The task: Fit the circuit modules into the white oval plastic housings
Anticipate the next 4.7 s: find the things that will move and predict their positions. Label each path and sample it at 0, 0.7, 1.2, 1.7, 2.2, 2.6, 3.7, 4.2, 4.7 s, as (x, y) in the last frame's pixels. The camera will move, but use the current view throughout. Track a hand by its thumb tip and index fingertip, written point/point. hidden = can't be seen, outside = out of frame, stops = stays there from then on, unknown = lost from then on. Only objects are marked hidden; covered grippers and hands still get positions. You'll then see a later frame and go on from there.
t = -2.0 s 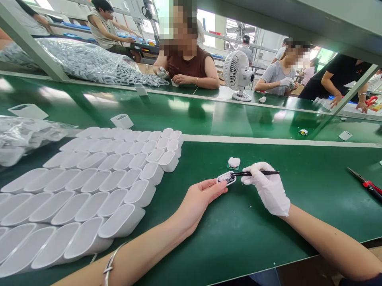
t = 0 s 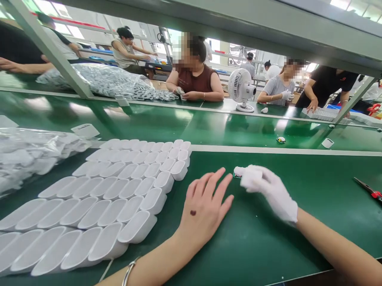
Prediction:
white oval housing: (252, 175) (112, 130) stops
circuit module with white cap: (238, 172) (238, 172) (238, 172) (246, 190) (246, 193) (245, 204) (247, 205) (247, 197) (227, 184)
white oval housing: hidden hidden (217, 188) (222, 197) (226, 201) (225, 203) (237, 202) (241, 199) (225, 186)
left hand: (224, 191)/(228, 177) (204, 181)/(203, 187) (222, 194)/(217, 184) (222, 202)/(232, 198) (233, 207)/(232, 180) (226, 205)/(236, 191) (244, 235)/(239, 188) (244, 209)/(245, 197) (226, 190)/(224, 201)
right hand: (251, 178)/(248, 169) (235, 156)/(243, 149) (244, 200)/(238, 177) (249, 199)/(247, 182) (248, 206)/(251, 187) (247, 217)/(252, 198) (240, 223)/(235, 205) (238, 204)/(239, 202) (255, 183)/(259, 189)

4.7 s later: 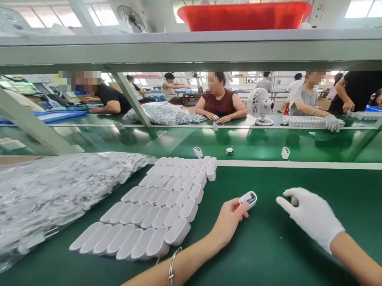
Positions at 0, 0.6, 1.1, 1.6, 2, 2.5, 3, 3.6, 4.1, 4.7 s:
black tweezers: (294, 208) (294, 208) (286, 200) (278, 194) (293, 190) (279, 203) (282, 202) (279, 204) (279, 203) (288, 200)
circuit module with white cap: (250, 199) (248, 198) (247, 201) (248, 199) (256, 210) (259, 216) stops
white oval housing: (248, 200) (244, 201) (243, 203) (247, 202) (256, 213) (260, 216) stops
left hand: (249, 204)/(248, 216) (245, 201)/(247, 191) (246, 210)/(250, 200) (249, 207)/(251, 201) (258, 220)/(260, 213) (260, 228)/(265, 217) stops
right hand: (278, 200)/(283, 206) (252, 174)/(258, 173) unknown

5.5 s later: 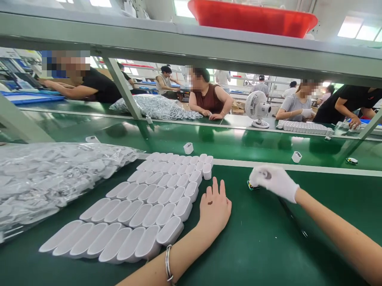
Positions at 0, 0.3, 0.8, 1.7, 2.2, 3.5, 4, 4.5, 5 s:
white oval housing: (258, 176) (260, 154) (175, 147) stops
circuit module with white cap: (251, 185) (251, 185) (259, 203) (265, 224) (253, 217) (257, 209) (256, 208) (265, 214) (260, 209)
white oval housing: (207, 171) (206, 169) (216, 180) (230, 195) (239, 196) (249, 207) (251, 209) (261, 211) (258, 208)
left hand: (222, 197)/(221, 180) (217, 189)/(214, 172) (213, 192)/(222, 178) (238, 198)/(227, 181) (242, 204)/(239, 187) (246, 214)/(258, 196) (251, 217)/(259, 198) (269, 245)/(255, 195) (264, 226)/(259, 197)
right hand: (258, 181)/(255, 179) (258, 152)/(260, 150) (258, 206)/(254, 200) (272, 229)/(258, 217) (265, 221)/(254, 198) (263, 215)/(254, 220) (258, 222)/(255, 191) (258, 232)/(256, 212) (261, 211)/(255, 192)

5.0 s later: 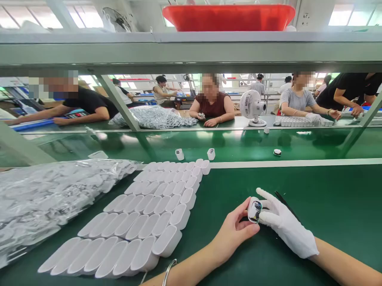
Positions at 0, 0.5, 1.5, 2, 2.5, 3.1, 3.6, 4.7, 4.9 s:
circuit module with white cap: (257, 211) (258, 230) (260, 227) (258, 226) (258, 218) (252, 214) (254, 214) (247, 209) (248, 213)
white oval housing: (254, 210) (256, 227) (257, 221) (256, 221) (254, 214) (252, 213) (254, 214) (246, 211) (247, 214)
left hand: (260, 228)/(257, 197) (263, 248)/(268, 229) (264, 243)/(267, 212) (263, 241)/(260, 208) (260, 227)/(255, 201) (256, 219)/(251, 200) (258, 222)/(255, 208) (249, 222)/(245, 199) (246, 227)/(249, 206)
right hand: (257, 212)/(252, 193) (258, 237)/(246, 223) (256, 231)/(248, 217) (256, 228)/(251, 226) (259, 231)/(254, 195) (256, 215)/(250, 203) (256, 222)/(253, 205) (218, 158)/(218, 152) (191, 149)/(194, 146)

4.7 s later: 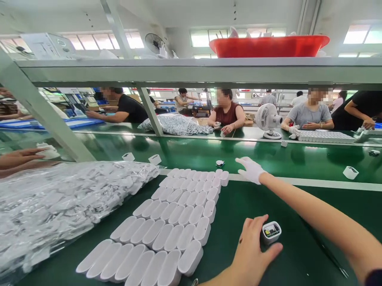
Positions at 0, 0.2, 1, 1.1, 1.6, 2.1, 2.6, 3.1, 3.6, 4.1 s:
black tweezers: (325, 250) (325, 250) (325, 250) (326, 236) (332, 225) (313, 220) (314, 219) (315, 219) (306, 220) (307, 221)
white oval housing: (271, 233) (266, 232) (280, 237) (282, 237) (288, 234) (287, 236) (291, 237) (290, 238) stops
left hand: (275, 246)/(268, 218) (271, 251)/(272, 227) (279, 248)/(275, 219) (280, 245)/(276, 220) (283, 246)/(281, 235) (283, 245)/(282, 238) (283, 246)/(283, 238) (282, 245)/(282, 240) (282, 246)/(281, 239) (280, 249)/(281, 234)
right hand: (240, 170)/(239, 164) (215, 159)/(217, 155) (296, 219)/(298, 211) (312, 236)/(313, 227) (305, 210)/(304, 217) (296, 213)/(295, 214) (293, 209)/(292, 214) (297, 206)/(302, 213) (294, 210)/(292, 212) (294, 216)/(293, 214)

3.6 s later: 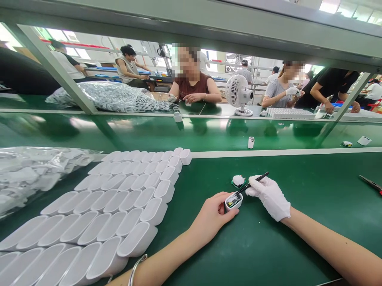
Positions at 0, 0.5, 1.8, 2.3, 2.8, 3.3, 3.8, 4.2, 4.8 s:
black tweezers: (251, 184) (253, 185) (273, 189) (271, 181) stops
white oval housing: (233, 202) (232, 203) (232, 203) (202, 194) (193, 155) (187, 125) stops
white oval housing: hidden hidden hidden hidden hidden hidden (192, 163) (202, 176) (205, 172)
pair of white oval housings: hidden hidden hidden hidden hidden (178, 156) (199, 168) (209, 181) (212, 185)
left hand: (238, 210)/(239, 205) (236, 212)/(240, 201) (233, 209)/(240, 200) (227, 216)/(222, 180) (227, 193)/(229, 212) (225, 201)/(234, 203) (212, 192)/(214, 179) (216, 195)/(198, 169) (212, 191)/(207, 170)
right hand: (250, 178)/(250, 180) (249, 183)/(250, 182) (267, 180)/(275, 186) (229, 202)/(228, 207) (220, 139)/(220, 132) (188, 168)/(172, 156) (202, 181)/(191, 165) (213, 199)/(200, 176) (243, 202)/(233, 185)

